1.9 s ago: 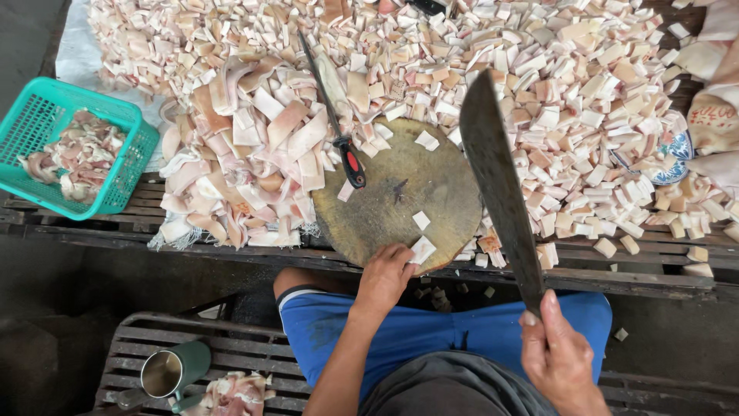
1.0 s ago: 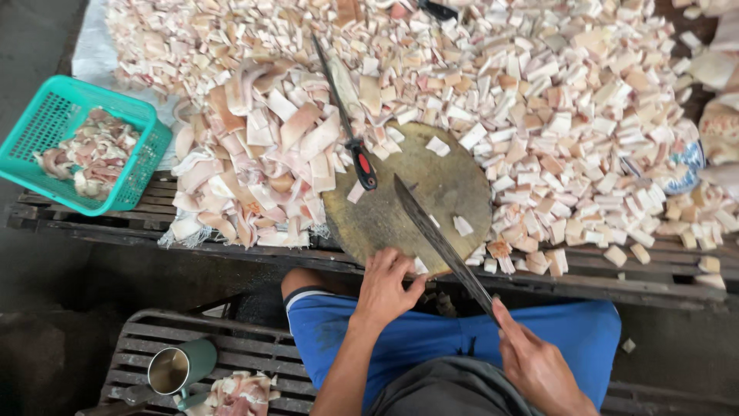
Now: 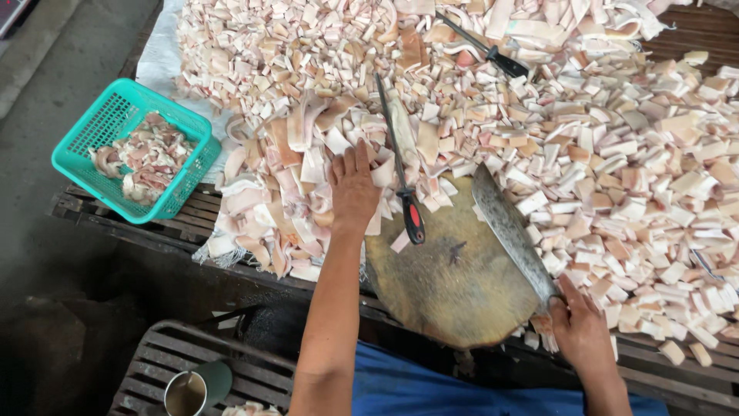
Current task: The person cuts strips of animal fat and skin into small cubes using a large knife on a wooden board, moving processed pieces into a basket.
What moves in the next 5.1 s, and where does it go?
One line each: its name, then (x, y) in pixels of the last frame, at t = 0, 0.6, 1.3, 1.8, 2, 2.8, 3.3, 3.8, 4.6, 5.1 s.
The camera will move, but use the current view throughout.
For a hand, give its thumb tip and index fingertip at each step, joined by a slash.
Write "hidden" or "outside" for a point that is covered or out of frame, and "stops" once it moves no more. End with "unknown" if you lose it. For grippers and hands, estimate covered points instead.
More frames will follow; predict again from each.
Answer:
large machete-style knife: (529, 263) (518, 262) (518, 262) (518, 262) (518, 262) (518, 262) (518, 262) (517, 243) (519, 271) (536, 264)
honing steel with red and black handle: (400, 170) (400, 170) (400, 170) (400, 170) (400, 170) (400, 170) (400, 170) (400, 170) (403, 148) (401, 167)
handful of pink pork skin strips: (372, 171) (369, 171) (335, 167) (437, 246) (455, 260) stops
cream-coloured pork skin strip: (403, 129) (403, 129) (430, 120) (448, 233) hidden hidden hidden hidden hidden hidden
bunch of long pork skin strips: hidden hidden hidden hidden hidden (387, 182) (414, 209) (412, 237) (405, 245) (405, 245)
left hand: (378, 186)/(356, 142) (374, 181)/(372, 169) (329, 171)/(344, 147) (448, 246)/(429, 224) (403, 230)/(385, 209) (392, 205)/(358, 171) (434, 250)/(400, 198) (406, 219)/(391, 218) (412, 157)/(414, 168) (383, 213)/(362, 185)
right hand: (556, 304)/(565, 278) (471, 203)/(481, 182) (427, 130)/(434, 117) (449, 258)/(455, 234) (432, 232)/(444, 204) (380, 162)/(389, 151) (424, 222)/(431, 194) (522, 280)/(523, 263) (522, 363)/(524, 356) (525, 353)/(528, 350)

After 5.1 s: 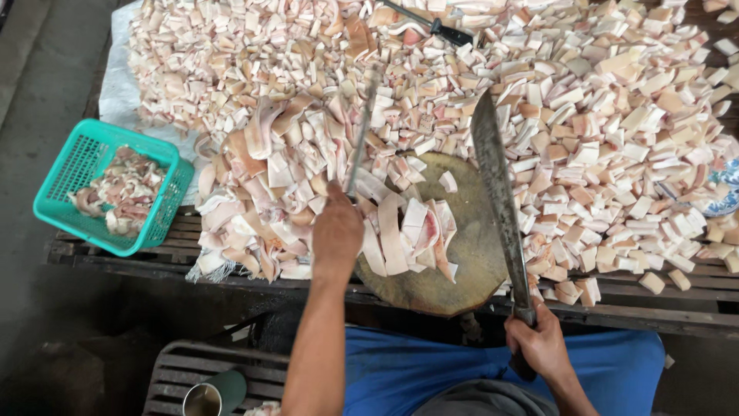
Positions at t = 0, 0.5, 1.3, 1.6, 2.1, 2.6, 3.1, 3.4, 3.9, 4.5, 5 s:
large machete-style knife: (508, 231) (515, 211) (422, 280) (571, 269) (482, 297) (461, 324) (442, 310) (501, 275) (546, 228) (445, 301) (683, 190)
honing steel with red and black handle: (357, 162) (380, 173) (499, 301) (438, 344) (497, 300) (466, 306) (452, 313) (460, 335) (496, 338) (454, 315) (481, 343)
left hand: (351, 209)/(326, 186) (368, 230)/(345, 214) (456, 350)/(449, 360) (415, 386)/(414, 389) (458, 349)/(455, 351) (437, 354)/(434, 358) (436, 350)/(432, 362) (417, 382)/(416, 385) (456, 358)/(456, 354) (433, 345)/(433, 350) (423, 380)/(421, 378)
right hand: (511, 318)/(513, 316) (522, 311)/(523, 304) (511, 368)/(518, 356) (601, 325)/(619, 303) (515, 388)/(518, 380) (517, 391)/(514, 376) (505, 385)/(508, 371) (566, 327)/(582, 314) (528, 362)/(535, 356) (503, 383)/(506, 372) (643, 312)/(649, 308)

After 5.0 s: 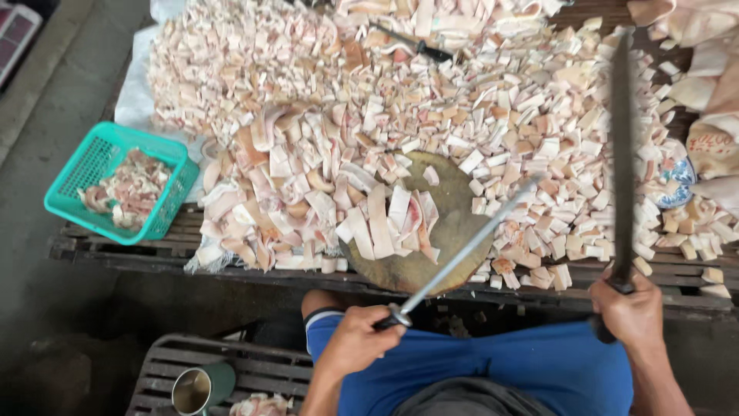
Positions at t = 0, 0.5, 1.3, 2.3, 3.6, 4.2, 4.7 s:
large machete-style knife: (624, 179) (446, 247) (472, 225) (481, 237) (508, 232) (476, 240) (485, 233)
honing steel with red and black handle: (448, 269) (382, 184) (341, 152) stops
wide pale pork skin strip: hidden hidden (414, 197) (427, 196) (448, 247) stops
left hand: (402, 329)/(400, 329) (375, 227)/(373, 234) (442, 247)/(435, 214) (419, 217)/(428, 203) (423, 257)/(423, 255) (429, 256)/(429, 256) (434, 255)/(432, 257)
right hand: (595, 284)/(600, 281) (463, 330)/(467, 326) (477, 265)/(470, 271) (490, 274)/(489, 265) (530, 308)/(539, 278) (522, 314)/(522, 279) (523, 311)/(526, 278)

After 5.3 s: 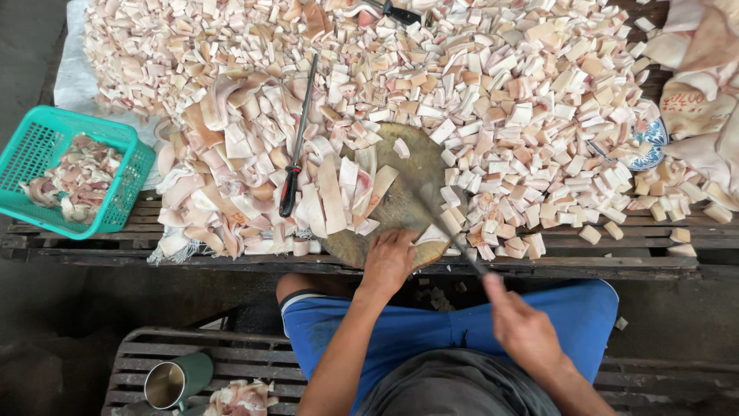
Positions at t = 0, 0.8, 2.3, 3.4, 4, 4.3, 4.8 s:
large machete-style knife: (448, 231) (460, 245) (507, 223) (504, 240) (518, 228) (471, 226) (459, 227)
wide pale pork skin strip: (425, 236) (401, 245) hidden hidden hidden hidden hidden
long pork skin strip with red streak: (363, 192) (363, 192) (369, 172) (389, 177) (437, 212) (447, 200) (444, 200)
left hand: (414, 250)/(414, 238) (395, 247)/(386, 242) (370, 181)/(366, 170) (388, 164)/(391, 165) (428, 239)/(425, 230) (425, 228)/(413, 201) (410, 234)/(401, 222)
right hand: (501, 306)/(497, 271) (503, 324)/(496, 283) (518, 277)/(526, 242) (517, 294)/(525, 261) (532, 289)/(543, 255) (509, 286)/(508, 250) (523, 281)/(508, 251)

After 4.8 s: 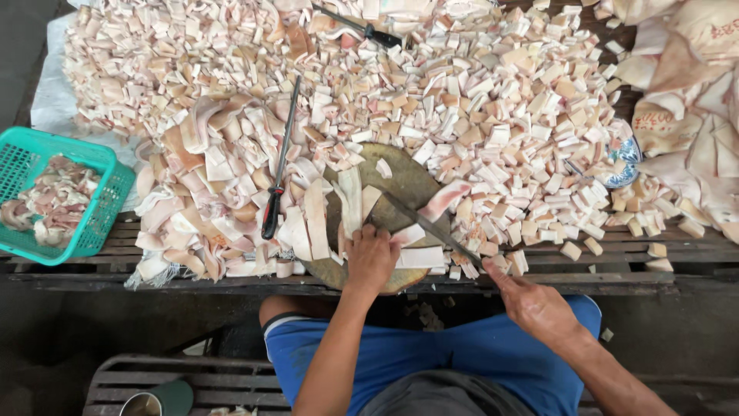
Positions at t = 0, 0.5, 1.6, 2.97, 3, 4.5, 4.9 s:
large machete-style knife: (445, 239) (473, 235) (506, 235) (471, 229) (451, 240) (419, 267) (442, 270)
long pork skin strip with red streak: (430, 213) (389, 216) (449, 188) (418, 253) (418, 253) (405, 267) (410, 260)
left hand: (396, 247)/(387, 235) (385, 226)/(379, 215) (433, 209)/(434, 182) (387, 280)/(400, 261) (387, 280)/(401, 261) (391, 282)/(397, 273) (378, 270)/(363, 252)
right hand: (509, 293)/(493, 264) (507, 298)/(508, 260) (517, 298)/(530, 262) (499, 322)/(504, 286) (493, 321)/(493, 284) (480, 341)/(469, 299) (490, 346)/(485, 304)

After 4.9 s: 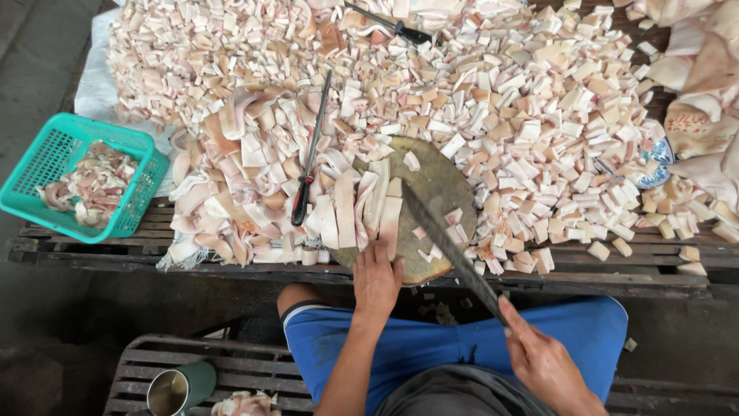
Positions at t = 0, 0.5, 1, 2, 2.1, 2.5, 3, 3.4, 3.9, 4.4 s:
large machete-style knife: (462, 263) (514, 214) (494, 245) (476, 243) (450, 252) (488, 224) (494, 213) (481, 230) (469, 254) (492, 231)
flat rectangular pork skin strip: (389, 226) (394, 220) (435, 256) (427, 261) (425, 258) (431, 256) (429, 252) (428, 255) (428, 256) hidden
left hand: (399, 262)/(385, 243) (393, 241)/(390, 226) (412, 262)/(417, 255) (409, 269)/(411, 260) (409, 269)/(409, 259) (420, 266)/(415, 257) (419, 257)/(411, 250) (423, 256)/(414, 252) (393, 245)/(381, 225) (382, 229)/(369, 212)
right hand: (508, 339)/(504, 296) (539, 273)/(539, 237) (523, 311)/(528, 273) (521, 320)/(522, 289) (507, 320)/(495, 281) (513, 311)/(518, 280) (518, 312)/(526, 281) (521, 322)/(526, 285) (512, 334)/(510, 291) (526, 296)/(526, 259)

